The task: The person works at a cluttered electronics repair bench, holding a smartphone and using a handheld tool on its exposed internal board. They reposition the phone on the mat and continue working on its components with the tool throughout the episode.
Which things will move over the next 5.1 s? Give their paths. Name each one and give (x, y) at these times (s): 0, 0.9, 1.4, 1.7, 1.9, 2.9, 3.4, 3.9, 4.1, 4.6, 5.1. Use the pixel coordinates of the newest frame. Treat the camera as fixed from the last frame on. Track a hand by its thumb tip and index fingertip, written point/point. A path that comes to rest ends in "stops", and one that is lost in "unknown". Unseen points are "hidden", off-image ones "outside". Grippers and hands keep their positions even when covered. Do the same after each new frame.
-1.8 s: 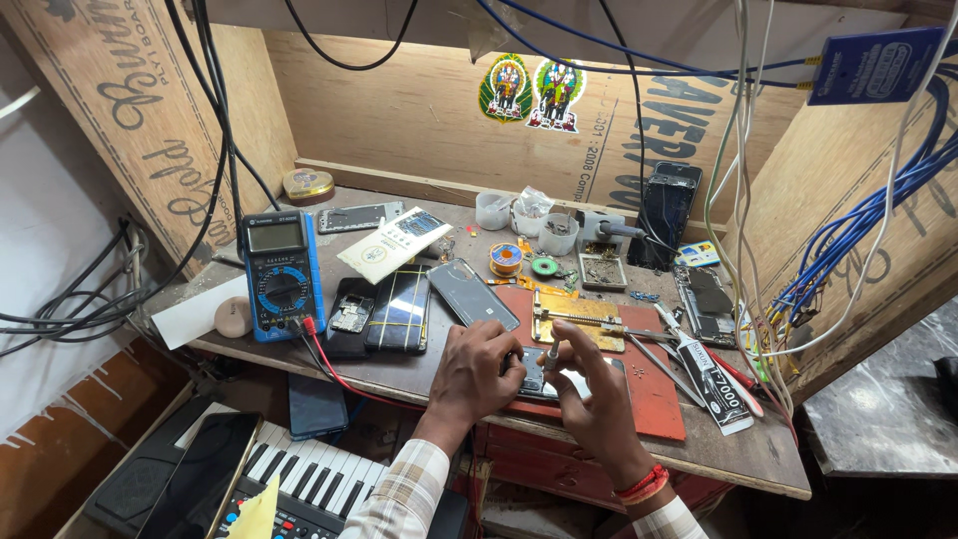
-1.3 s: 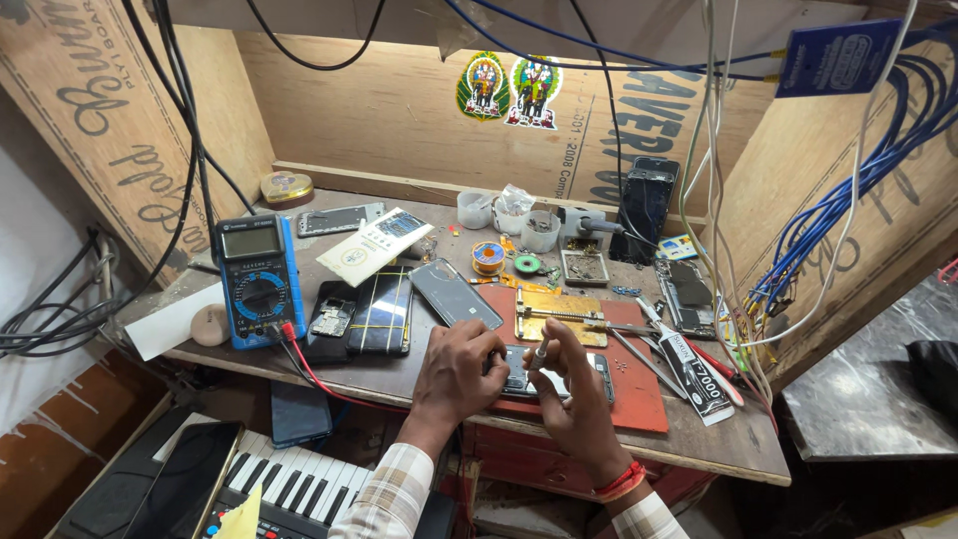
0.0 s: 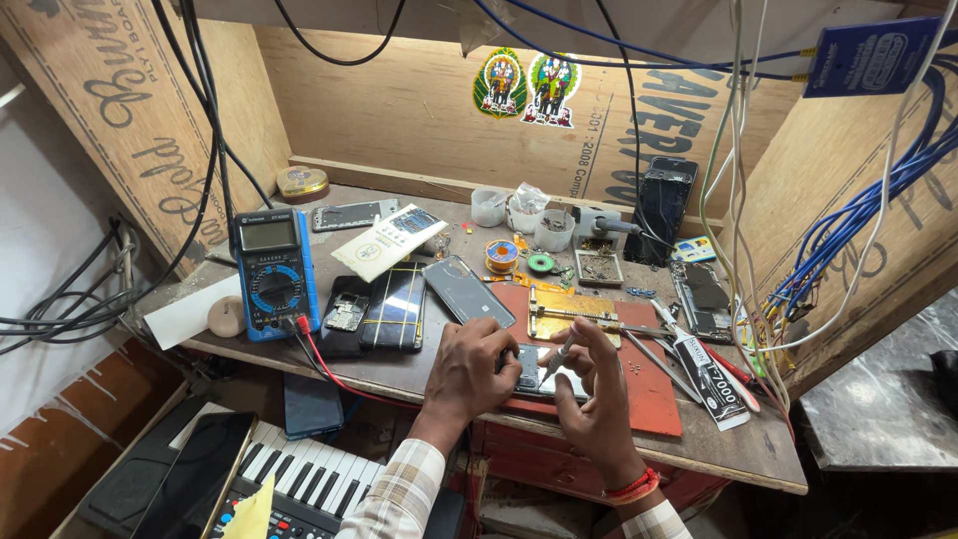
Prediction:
silver precision screwdriver: (560, 356) (557, 354) (569, 352) (561, 354) (562, 352) (565, 353) (572, 347) (701, 347) (714, 343) (712, 346) (706, 344)
right hand: (554, 378)/(576, 320) (546, 378)/(576, 320) (551, 370)/(593, 317) (546, 372)/(584, 317) (548, 371)/(586, 315) (550, 370)/(592, 316) (555, 366)/(611, 314) (671, 355)/(765, 329) (679, 352)/(775, 329) (683, 355)/(773, 330) (669, 355)/(762, 326)

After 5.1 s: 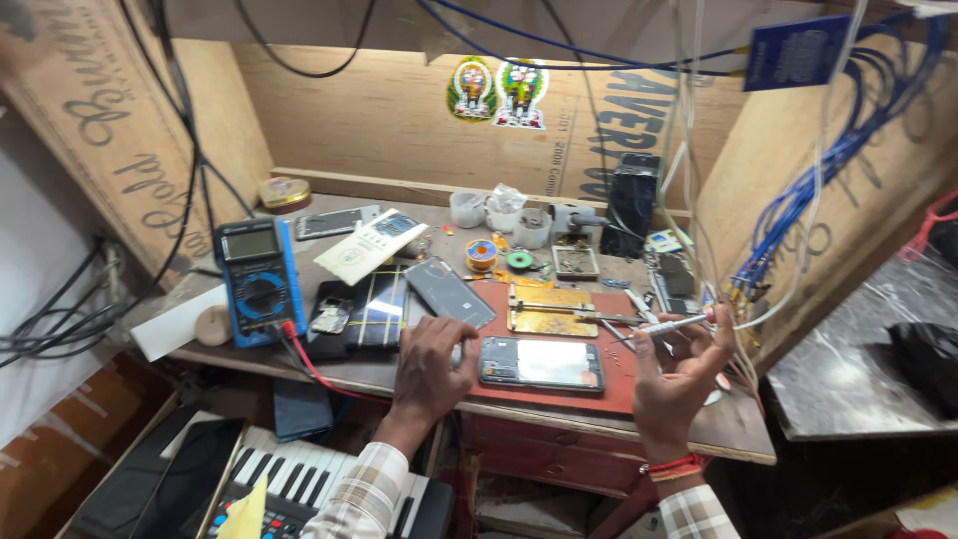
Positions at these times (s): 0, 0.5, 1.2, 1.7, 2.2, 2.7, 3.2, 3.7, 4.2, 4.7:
silver precision screwdriver: (668, 325) (525, 342) (523, 342) (522, 343) (521, 343) stops
left hand: (474, 343)/(476, 338) (480, 367)/(476, 359) stops
right hand: (635, 337)/(717, 305) (513, 361)/(547, 309) (508, 359)/(542, 307) (508, 361)/(541, 307) (511, 360)/(538, 307) (495, 361)/(513, 310) (496, 363)/(515, 308) (500, 359)/(523, 304) (504, 362)/(524, 308) (508, 365)/(528, 307)

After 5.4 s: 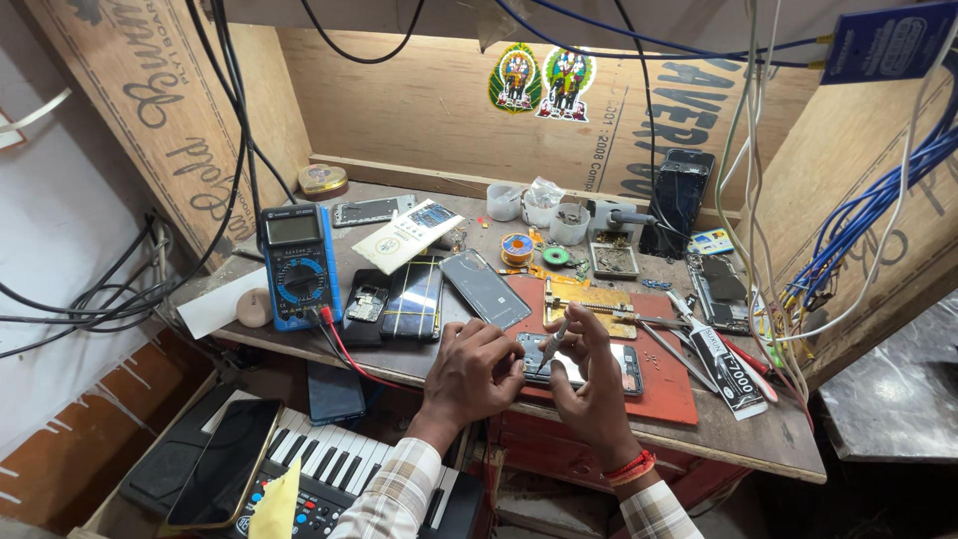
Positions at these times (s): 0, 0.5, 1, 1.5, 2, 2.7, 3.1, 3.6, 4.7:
left hand: (519, 365)/(515, 357) (519, 365)/(516, 355) (519, 363)/(516, 355) (522, 372)/(521, 356) (528, 386)/(526, 363) unknown

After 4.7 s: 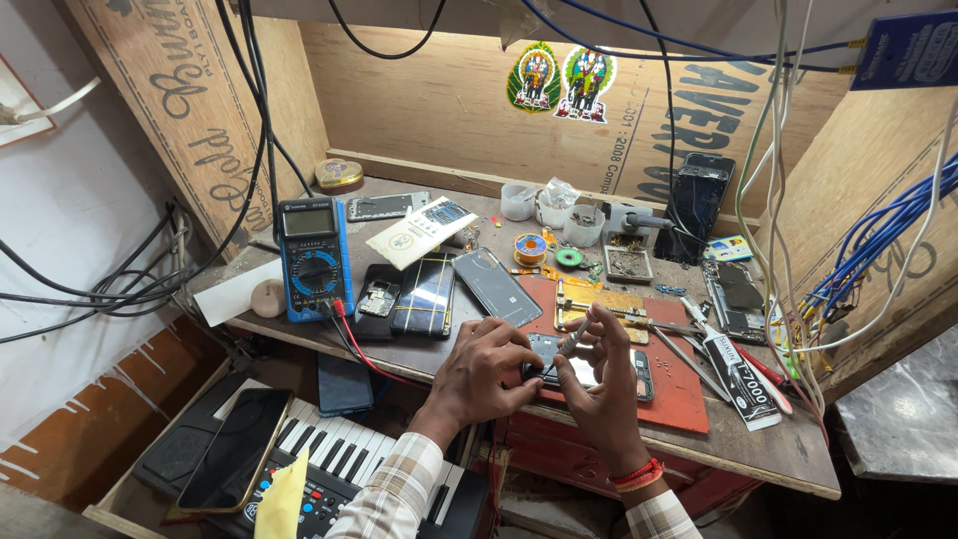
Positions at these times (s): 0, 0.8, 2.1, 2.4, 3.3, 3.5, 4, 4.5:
silver precision screwdriver: (569, 344) (567, 346) (587, 336) (574, 332) (560, 324) (558, 323) (559, 324) (542, 323)
left hand: (536, 387)/(535, 369) (537, 385)/(535, 367) (536, 383)/(531, 347) (535, 382)/(532, 339) (533, 381)/(532, 332) (532, 382)/(532, 332) (532, 381)/(530, 332) (532, 381)/(528, 325)
right hand: (557, 360)/(594, 307) (554, 362)/(588, 308) (574, 348)/(621, 305) (563, 344)/(604, 299) (548, 340)/(583, 294) (547, 339)/(583, 292) (547, 339)/(582, 292) (539, 338)/(553, 289)

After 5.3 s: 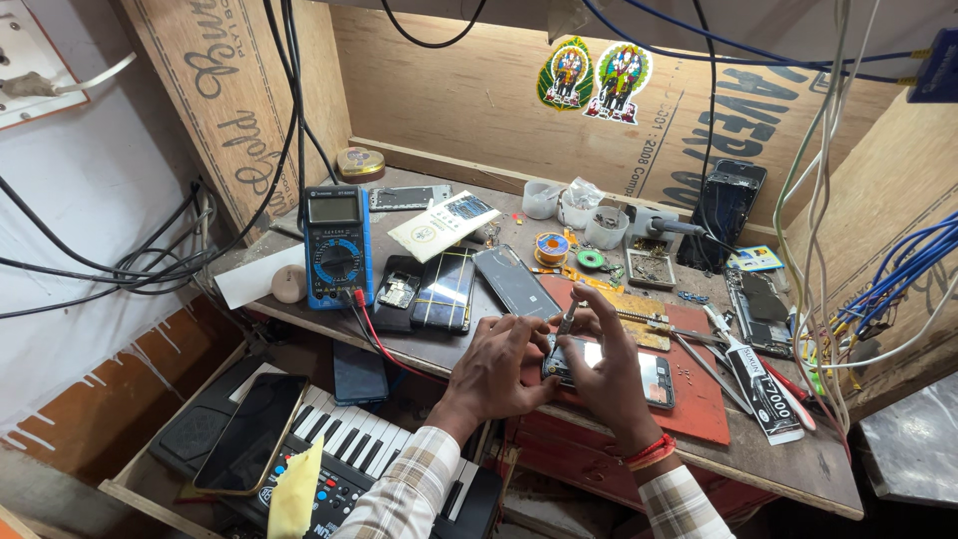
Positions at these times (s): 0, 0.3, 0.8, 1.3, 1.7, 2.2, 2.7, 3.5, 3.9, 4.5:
right hand: (561, 341)/(575, 288) (563, 340)/(575, 287) (559, 339)/(572, 286) (563, 348)/(589, 299) (562, 344)/(596, 293) (565, 342)/(597, 290) (566, 344)/(598, 292) stops

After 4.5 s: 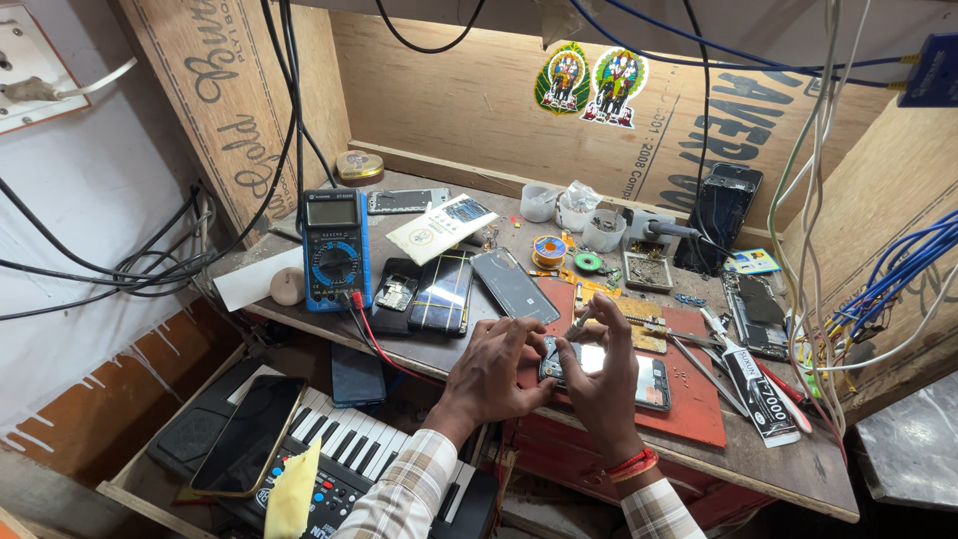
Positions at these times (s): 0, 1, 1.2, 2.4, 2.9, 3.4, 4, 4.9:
silver precision screwdriver: (575, 329) (605, 330) (592, 332) (574, 335) (571, 335) (582, 333) (580, 337) (633, 329)
left hand: (550, 386)/(541, 326) (544, 365)/(540, 356) stops
right hand: (563, 345)/(600, 295) (591, 341)/(644, 298) (582, 342)/(623, 295) (565, 345)/(591, 297) (565, 349)/(588, 300) (573, 349)/(608, 294) (578, 349)/(609, 297) (612, 339)/(668, 299)

